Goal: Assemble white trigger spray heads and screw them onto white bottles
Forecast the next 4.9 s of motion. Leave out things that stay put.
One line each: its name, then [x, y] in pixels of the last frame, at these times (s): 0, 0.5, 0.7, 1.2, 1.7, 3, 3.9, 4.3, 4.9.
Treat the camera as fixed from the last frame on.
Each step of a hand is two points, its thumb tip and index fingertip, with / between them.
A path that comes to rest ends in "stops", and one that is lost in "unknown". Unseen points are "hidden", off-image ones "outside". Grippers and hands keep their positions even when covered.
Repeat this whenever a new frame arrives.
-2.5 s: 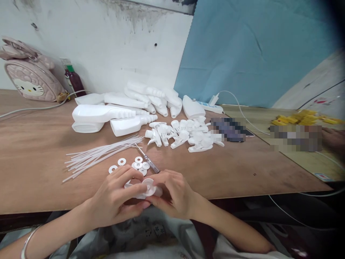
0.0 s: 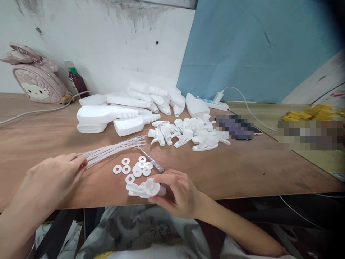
white trigger spray head: [147, 189] [147, 189] [147, 189] [147, 189] [149, 189] [150, 191] [140, 141] [136, 149] [135, 152]
thin white dip tube: hidden hidden hidden [113, 103] [129, 100] [133, 113] [125, 79] [141, 79] [122, 92]
right hand: [150, 200]/[154, 182] [151, 199]/[154, 181] [151, 199]/[153, 181] [151, 201]/[152, 179] [150, 201]/[151, 177] [151, 204]/[150, 180] [144, 143]/[143, 135] [139, 152]/[139, 143] [140, 154]/[136, 147]

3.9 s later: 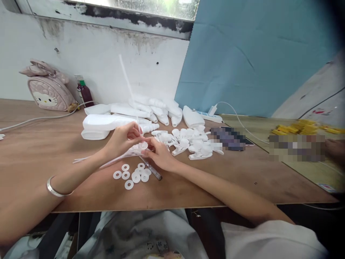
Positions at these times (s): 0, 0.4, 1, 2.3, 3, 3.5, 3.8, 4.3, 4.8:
white trigger spray head: [140, 148] [136, 155] [135, 158] [136, 156] [137, 158] [135, 157] stops
thin white dip tube: [130, 95] [143, 96] [127, 105] [117, 101] [171, 111] [144, 101] [141, 99] [150, 104] [136, 103]
left hand: [147, 139]/[142, 135] [146, 145]/[143, 146] [141, 148]/[137, 149] [139, 146]/[137, 148] [144, 149]/[140, 148] [141, 147]/[134, 149] stops
right hand: [143, 150]/[143, 143] [139, 158]/[139, 150] [140, 160]/[136, 153] [139, 162]/[137, 148] stops

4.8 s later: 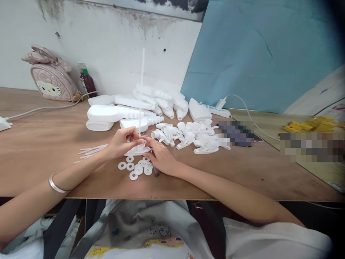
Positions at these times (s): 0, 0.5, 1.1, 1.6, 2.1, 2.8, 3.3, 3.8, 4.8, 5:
white trigger spray head: [139, 150] [139, 148] [138, 149] [142, 143] [143, 144] [151, 142] [151, 152] [151, 149] [146, 132] [150, 137]
thin white dip tube: [142, 93] [147, 93] [161, 95] [153, 85] [133, 93] [188, 97] [199, 121] [215, 107] hidden hidden
left hand: [145, 141]/[137, 141] [144, 137]/[144, 141] [144, 138]/[142, 141] [145, 144]/[144, 136] [144, 156]/[144, 142] [143, 144]/[142, 138] [145, 149]/[147, 146] [145, 149]/[145, 142] [140, 137]/[136, 131] [144, 144]/[139, 137]
right hand: [145, 152]/[141, 138] [145, 153]/[140, 137] [145, 152]/[140, 139] [148, 148]/[146, 134] [152, 145]/[150, 136] [158, 139]/[156, 131] [154, 146]/[149, 140] [162, 155]/[148, 128] [153, 149]/[150, 134] [151, 145]/[150, 135]

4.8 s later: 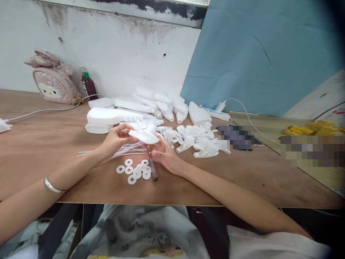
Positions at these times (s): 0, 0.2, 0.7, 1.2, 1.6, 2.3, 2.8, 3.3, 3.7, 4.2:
white trigger spray head: [144, 135] [149, 140] [157, 137] [178, 118] [208, 108] [206, 117] [199, 117] [205, 115] [198, 117] [179, 115]
thin white dip tube: hidden hidden [153, 70] [137, 93] hidden hidden hidden hidden hidden hidden
left hand: [139, 140]/[135, 134] [142, 147]/[138, 141] [144, 150]/[148, 144] [145, 150]/[149, 147] [138, 137]/[140, 137] [100, 108]/[91, 102] [111, 118]/[92, 106] [114, 121]/[93, 106] [113, 119]/[94, 108] [111, 118]/[96, 111]
right hand: [152, 153]/[149, 138] [150, 149]/[149, 139] [154, 143]/[161, 136] [182, 118]/[181, 117] [212, 104]/[213, 105] [207, 111]/[211, 111] [200, 111]/[203, 112] [206, 110]/[210, 111] [199, 111]/[203, 112] [180, 115]/[183, 115]

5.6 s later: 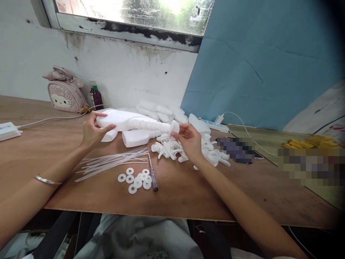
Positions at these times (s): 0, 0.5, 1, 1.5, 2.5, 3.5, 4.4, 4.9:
white trigger spray head: [174, 129] [174, 133] [171, 135] [173, 138] [175, 143] [171, 151] [171, 148] [173, 146]
white plastic bottle: [126, 121] [126, 121] [126, 122] [130, 121] [133, 124] stops
left hand: [115, 125]/[106, 117] [114, 126]/[106, 117] [115, 129]/[107, 119] [123, 136]/[107, 111] [126, 139]/[107, 107] unknown
right hand: [172, 133]/[177, 129] [173, 136]/[176, 132] [170, 139]/[170, 130] [167, 139]/[169, 133] [165, 141]/[167, 137] [161, 149]/[161, 144] [159, 150]/[166, 143] [166, 139]/[166, 141]

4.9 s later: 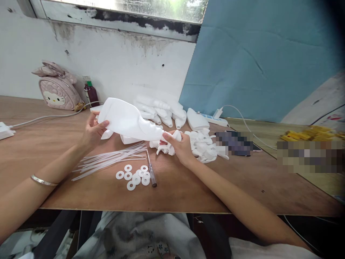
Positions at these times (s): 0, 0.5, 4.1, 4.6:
white trigger spray head: [171, 142] [172, 143] hidden [43, 68]
white plastic bottle: [127, 121] [126, 121] hidden [61, 103]
left hand: [109, 122]/[103, 115] [109, 126]/[111, 112] unknown
right hand: [163, 134]/[164, 137] [164, 131]/[164, 137] [158, 158]/[156, 160] [153, 163]/[153, 165]

